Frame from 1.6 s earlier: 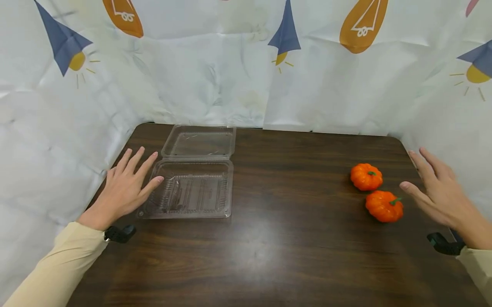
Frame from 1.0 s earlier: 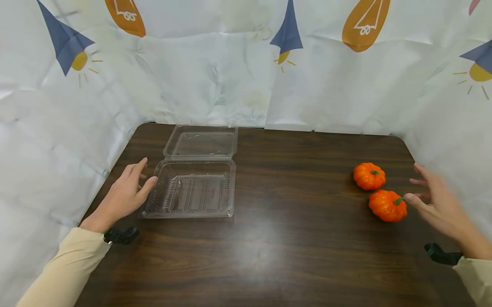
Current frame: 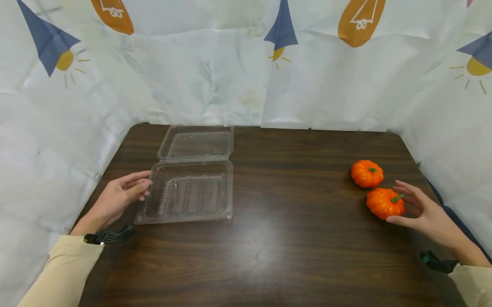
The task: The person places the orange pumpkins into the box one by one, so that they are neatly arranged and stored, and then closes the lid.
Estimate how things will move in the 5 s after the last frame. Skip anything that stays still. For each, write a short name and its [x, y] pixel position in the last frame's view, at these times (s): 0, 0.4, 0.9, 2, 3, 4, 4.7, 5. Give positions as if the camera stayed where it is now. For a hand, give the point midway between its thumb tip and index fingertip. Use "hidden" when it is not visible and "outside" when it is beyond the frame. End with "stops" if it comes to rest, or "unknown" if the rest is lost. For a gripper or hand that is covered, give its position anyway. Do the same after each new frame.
clear plastic clamshell box: [191, 179] [194, 179] [199, 180] [219, 180] [237, 181] [254, 180] [264, 180] [267, 180]
small orange pumpkin: [385, 204] [385, 203] [386, 201] [366, 180] [330, 169] [282, 170] [262, 185] [257, 189]
left hand: [139, 179] [141, 180] [146, 179] [167, 179] [187, 180] [205, 180] [217, 181] [219, 181]
right hand: [389, 198] [386, 203] [386, 201] [368, 181] [330, 169] [279, 170] [257, 185] [251, 190]

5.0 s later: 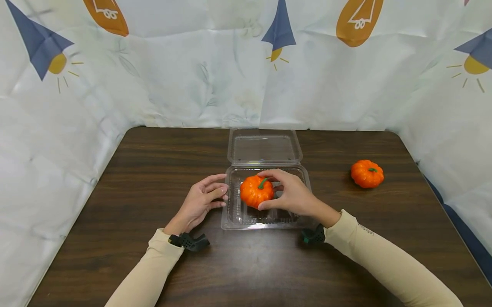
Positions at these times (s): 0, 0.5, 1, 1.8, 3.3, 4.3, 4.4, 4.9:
right hand: [250, 193] [247, 199] [247, 201] [265, 190] [325, 167] [364, 158] [364, 159] [374, 163]

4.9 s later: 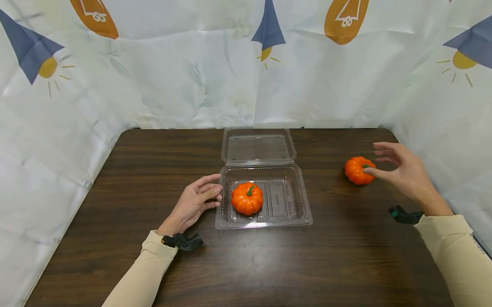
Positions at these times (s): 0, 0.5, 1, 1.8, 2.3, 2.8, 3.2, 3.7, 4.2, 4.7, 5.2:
small orange pumpkin: [360, 171] [360, 171] [360, 171] [360, 170] [359, 170] [357, 170] [358, 169] [355, 167] [344, 167] [328, 168] [312, 168]
right hand: [366, 159] [367, 164] [366, 169] [363, 172] [362, 173] [362, 173] [363, 172] [361, 170] [349, 171] [333, 172] [318, 173]

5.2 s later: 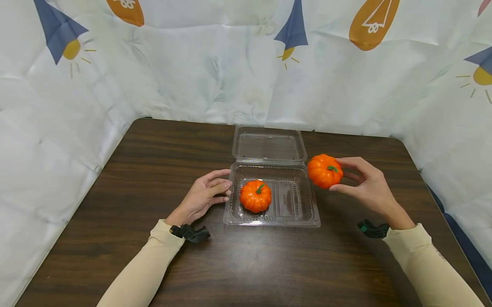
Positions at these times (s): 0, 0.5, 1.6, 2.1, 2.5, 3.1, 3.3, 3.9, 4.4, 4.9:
small orange pumpkin: [325, 171] [310, 176] [291, 188] [287, 193] [287, 196] stops
right hand: [330, 177] [314, 181] [292, 191] [287, 194] [285, 196] [286, 194] [288, 191] [302, 167] [318, 142] [323, 132]

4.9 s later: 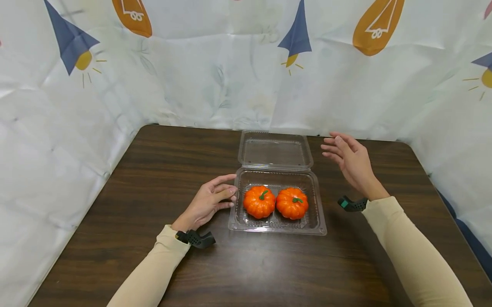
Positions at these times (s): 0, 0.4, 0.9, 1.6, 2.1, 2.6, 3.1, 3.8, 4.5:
right hand: [328, 136] [326, 139] [318, 144] [306, 147] [302, 149] [303, 147] [304, 143] [310, 136] [314, 131]

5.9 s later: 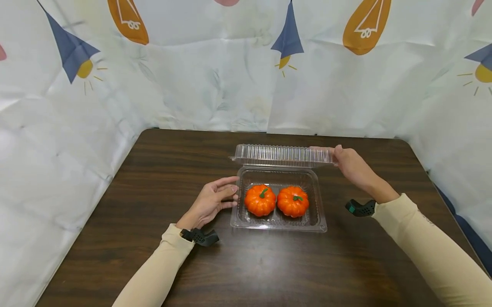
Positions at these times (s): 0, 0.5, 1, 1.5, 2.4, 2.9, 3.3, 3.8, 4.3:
clear plastic clamshell box: [279, 187] [278, 191] [279, 193] stops
left hand: [229, 185] [228, 185] [228, 184] [228, 184] [224, 206] [227, 229] stops
right hand: [319, 146] [311, 163] [308, 182] [305, 195] [306, 202] [306, 206] [309, 204] [325, 200] [313, 232]

